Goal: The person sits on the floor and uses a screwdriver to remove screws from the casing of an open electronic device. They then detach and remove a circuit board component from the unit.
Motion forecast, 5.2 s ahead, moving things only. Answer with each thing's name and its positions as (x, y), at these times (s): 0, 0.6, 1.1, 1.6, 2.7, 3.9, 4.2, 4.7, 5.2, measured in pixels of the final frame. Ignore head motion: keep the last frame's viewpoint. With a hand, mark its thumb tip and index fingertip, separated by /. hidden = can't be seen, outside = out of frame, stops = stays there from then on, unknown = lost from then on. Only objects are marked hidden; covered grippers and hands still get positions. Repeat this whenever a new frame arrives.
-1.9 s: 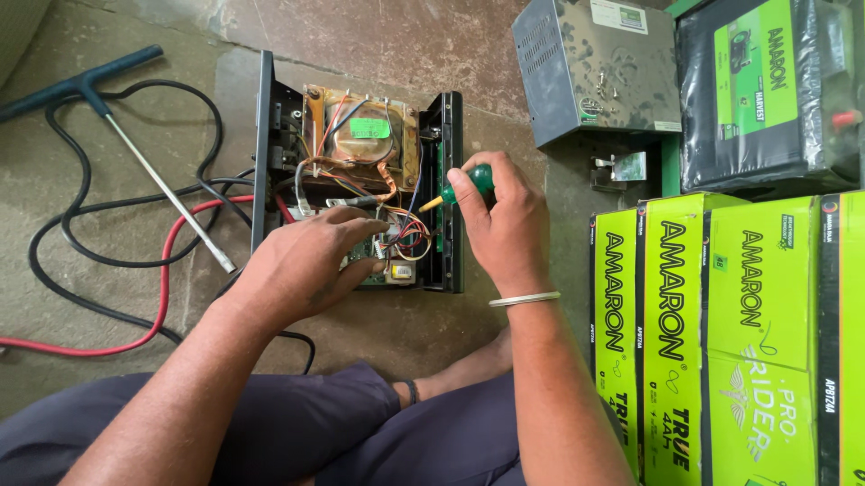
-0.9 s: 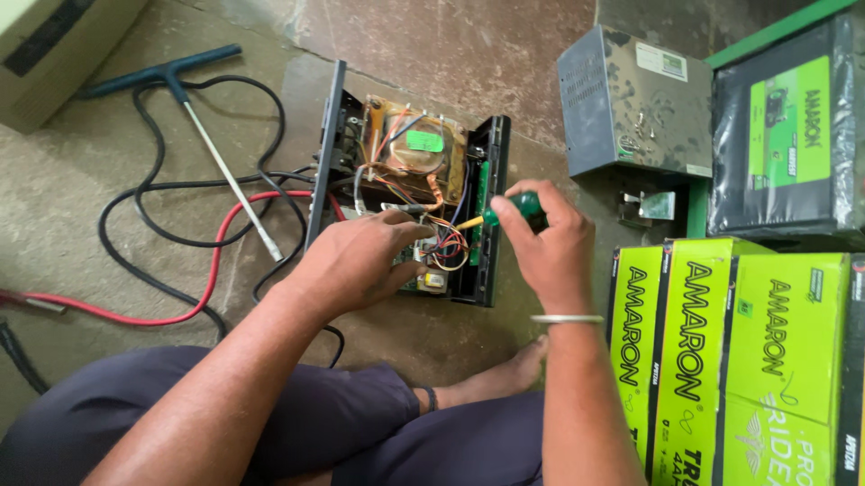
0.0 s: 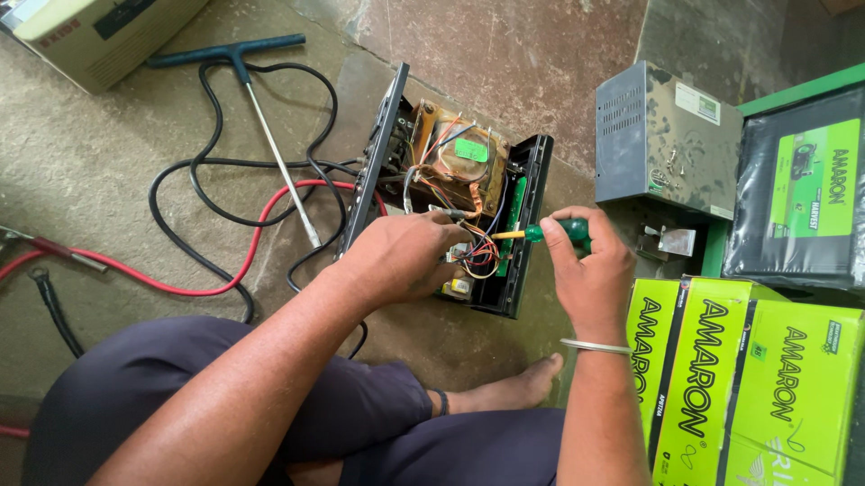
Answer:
green-handled screwdriver with yellow shaft: (532, 234) (537, 237) (533, 234) (532, 227) (535, 243) (529, 254) stops
left hand: (451, 270)/(469, 239) (453, 268)/(469, 238) (451, 271)/(468, 238) (449, 270)/(468, 239) (466, 258)/(475, 230) (516, 260)/(507, 242) (524, 259)/(523, 246) (518, 263)/(516, 242) (522, 258)/(518, 249)
right hand: (547, 221)/(562, 218) (552, 217)/(566, 217) (583, 208)/(558, 209) (594, 203)/(569, 216) (559, 227)/(562, 200) (556, 234)/(560, 231) (557, 234)/(574, 213) (560, 243)/(564, 251) (532, 250)/(549, 225)

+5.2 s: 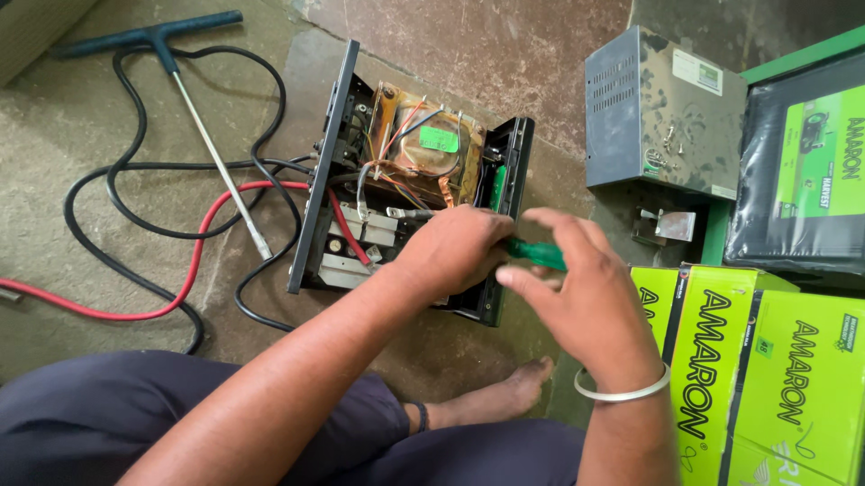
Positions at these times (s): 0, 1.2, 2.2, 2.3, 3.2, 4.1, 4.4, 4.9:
green-handled screwdriver with yellow shaft: (516, 248) (518, 246) (523, 258) (524, 294) (564, 335) stops
green circuit board with heat sinks: (376, 251) (376, 251) (376, 251) (376, 251) (423, 246) (418, 253) (427, 255) (456, 303)
left hand: (506, 253)/(502, 243) (501, 253)/(505, 239) (354, 305)/(352, 243) (368, 281)/(373, 227) (386, 285)/(396, 237) (406, 321)/(397, 277) (427, 311)/(417, 271) (452, 323)/(439, 284)
right hand: (513, 249)/(532, 218) (519, 258)/(534, 239) (524, 272)/(519, 258) (521, 269)/(524, 246) (471, 267)/(472, 264) (467, 258)/(474, 255) (473, 259)/(474, 250) (528, 263)/(540, 238)

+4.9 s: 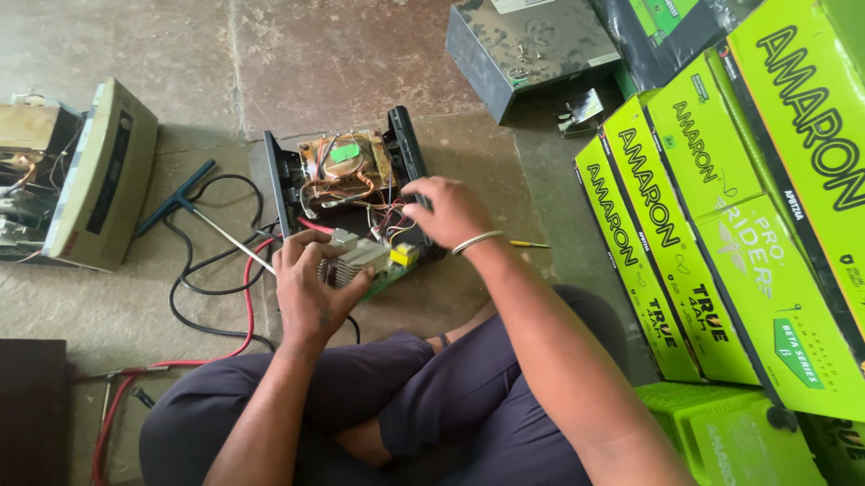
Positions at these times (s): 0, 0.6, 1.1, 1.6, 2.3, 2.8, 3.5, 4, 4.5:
green circuit board with heat sinks: (370, 262) (330, 284) (348, 228) (302, 249) (366, 319) (355, 317) (346, 310) (342, 316) (346, 318)
left hand: (364, 272)/(337, 253) (300, 319)/(288, 276) (235, 287)/(233, 218) (209, 280)/(245, 237) (311, 281)/(346, 267) (310, 280)/(327, 271) (304, 285)/(281, 258) (299, 281)/(293, 263) (303, 283)/(305, 269)
right hand: (405, 210)/(405, 190) (402, 226)/(405, 222) (442, 215)/(408, 205) (366, 283)/(362, 254) (373, 290)/(374, 280) (374, 284)/(365, 235) (361, 277)/(355, 240) (355, 279)/(357, 244) (355, 281)/(357, 242)

